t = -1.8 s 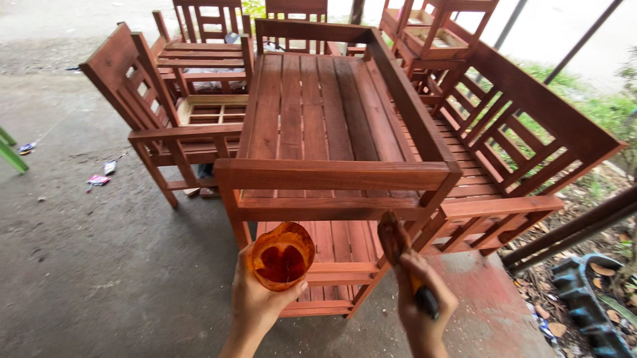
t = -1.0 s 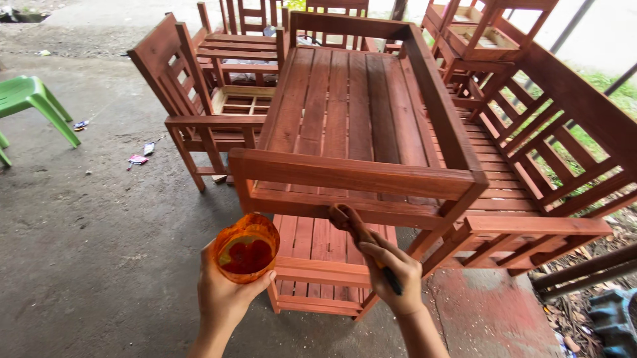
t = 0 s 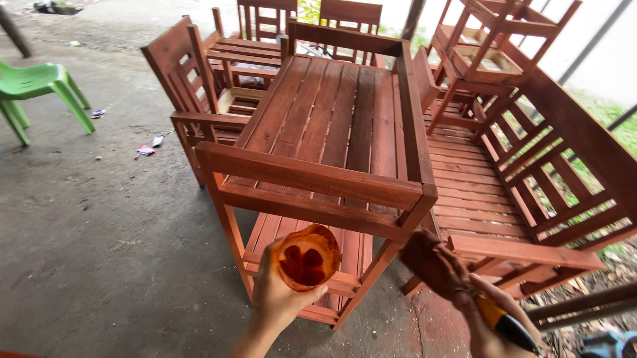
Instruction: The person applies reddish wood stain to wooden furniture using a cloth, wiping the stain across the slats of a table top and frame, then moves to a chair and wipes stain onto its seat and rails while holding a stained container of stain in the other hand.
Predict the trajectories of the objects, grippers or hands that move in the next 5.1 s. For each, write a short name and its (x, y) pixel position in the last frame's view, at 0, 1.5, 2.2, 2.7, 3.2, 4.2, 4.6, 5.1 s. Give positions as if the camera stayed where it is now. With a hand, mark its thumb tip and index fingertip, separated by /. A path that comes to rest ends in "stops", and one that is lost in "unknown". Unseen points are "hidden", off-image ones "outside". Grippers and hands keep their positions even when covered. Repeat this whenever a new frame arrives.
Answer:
left hand: (325, 285)/(291, 239) outside outside outside outside (298, 281)/(299, 259) (294, 266)/(297, 256) (301, 291)/(302, 275)
right hand: (460, 296)/(472, 280) outside outside outside (210, 283)/(201, 275) (312, 278)/(320, 261) (321, 281)/(317, 258) (328, 294)/(327, 287)

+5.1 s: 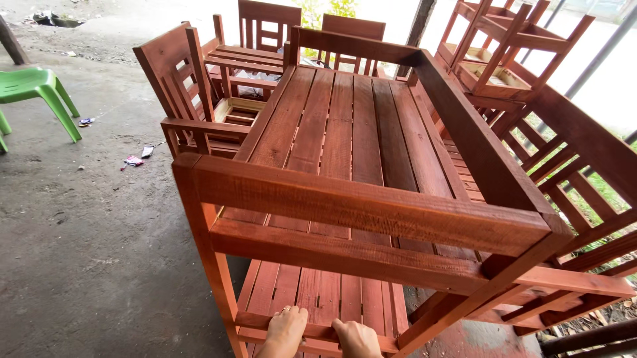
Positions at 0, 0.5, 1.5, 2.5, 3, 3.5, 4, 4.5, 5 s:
three-tier slatted wooden shelf: (343, 214) (356, 231) (359, 160) (326, 171) stops
left hand: (303, 333)/(305, 313) (312, 352)/(307, 321) (329, 234)/(326, 191) (298, 244)/(278, 216) (134, 303)/(138, 289) outside unknown
right hand: (336, 338)/(335, 329) (347, 344)/(336, 333) (365, 226)/(363, 204) (292, 224)/(301, 194) (112, 339)/(104, 300) outside unknown

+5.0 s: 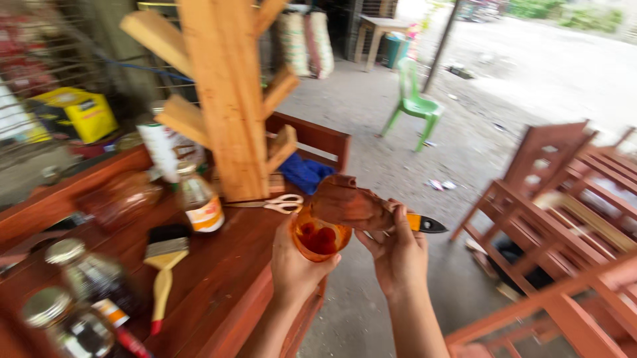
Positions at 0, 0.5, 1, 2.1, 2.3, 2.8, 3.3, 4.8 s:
orange stained plastic cup: (320, 235) (483, 341) outside outside outside outside outside outside
cloth-wrapped brush with orange and black handle: (368, 211) outside outside outside outside outside outside outside
left hand: (337, 255)/(297, 213) outside/(458, 297) outside outside outside outside outside outside
right hand: (403, 210)/(391, 207) outside outside outside outside outside outside outside

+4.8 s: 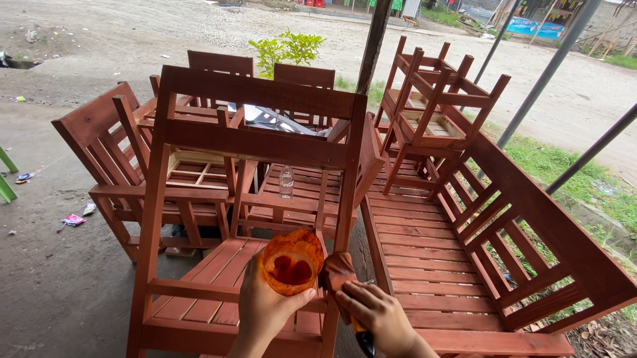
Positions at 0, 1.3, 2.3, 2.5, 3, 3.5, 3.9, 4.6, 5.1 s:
orange stained plastic cup: (292, 263) (298, 286) (295, 288) (288, 301) outside outside outside outside outside
cloth-wrapped brush with orange and black handle: (347, 296) (356, 209) (360, 167) (354, 234) outside (348, 272) (354, 351) outside outside
left hand: (310, 289)/(279, 252) (319, 316)/(283, 270) (317, 318)/(281, 271) (309, 329)/(274, 284) outside/(259, 349) outside outside outside outside
right hand: (353, 314)/(339, 290) (354, 214)/(350, 199) (367, 173)/(355, 160) (360, 240)/(349, 228) outside (351, 270)/(345, 268) (357, 356)/(343, 340) outside outside

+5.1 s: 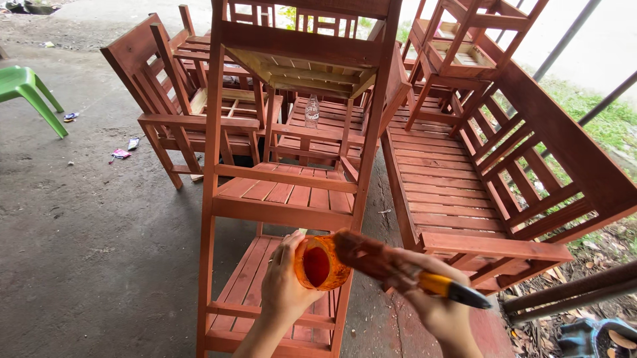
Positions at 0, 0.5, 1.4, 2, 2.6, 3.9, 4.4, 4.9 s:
orange stained plastic cup: (320, 263) (331, 269) (307, 276) (304, 274) (311, 267) (298, 319) (302, 356) outside
cloth-wrapped brush with orange and black handle: (398, 271) (364, 279) (395, 180) (354, 299) (379, 105) (341, 346) (363, 233) (344, 346)
left hand: (330, 281)/(302, 236) (340, 288)/(311, 240) (322, 296)/(283, 260) (317, 297)/(281, 260) (323, 289)/(285, 247) (310, 342)/(275, 296) outside/(277, 335) outside/(275, 351)
right hand: (394, 281)/(397, 250) (350, 290)/(347, 263) (391, 189)/(389, 171) (365, 304)/(351, 293) (392, 117)/(379, 101) outside/(332, 344) (369, 242)/(359, 228) (350, 355)/(340, 337)

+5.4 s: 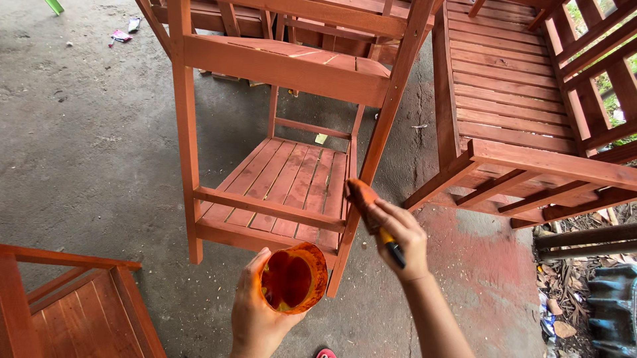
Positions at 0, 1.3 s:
cloth-wrapped brush with orange and black handle: (372, 218) (361, 314)
right hand: (376, 227)/(372, 210) (356, 327)/(353, 296)

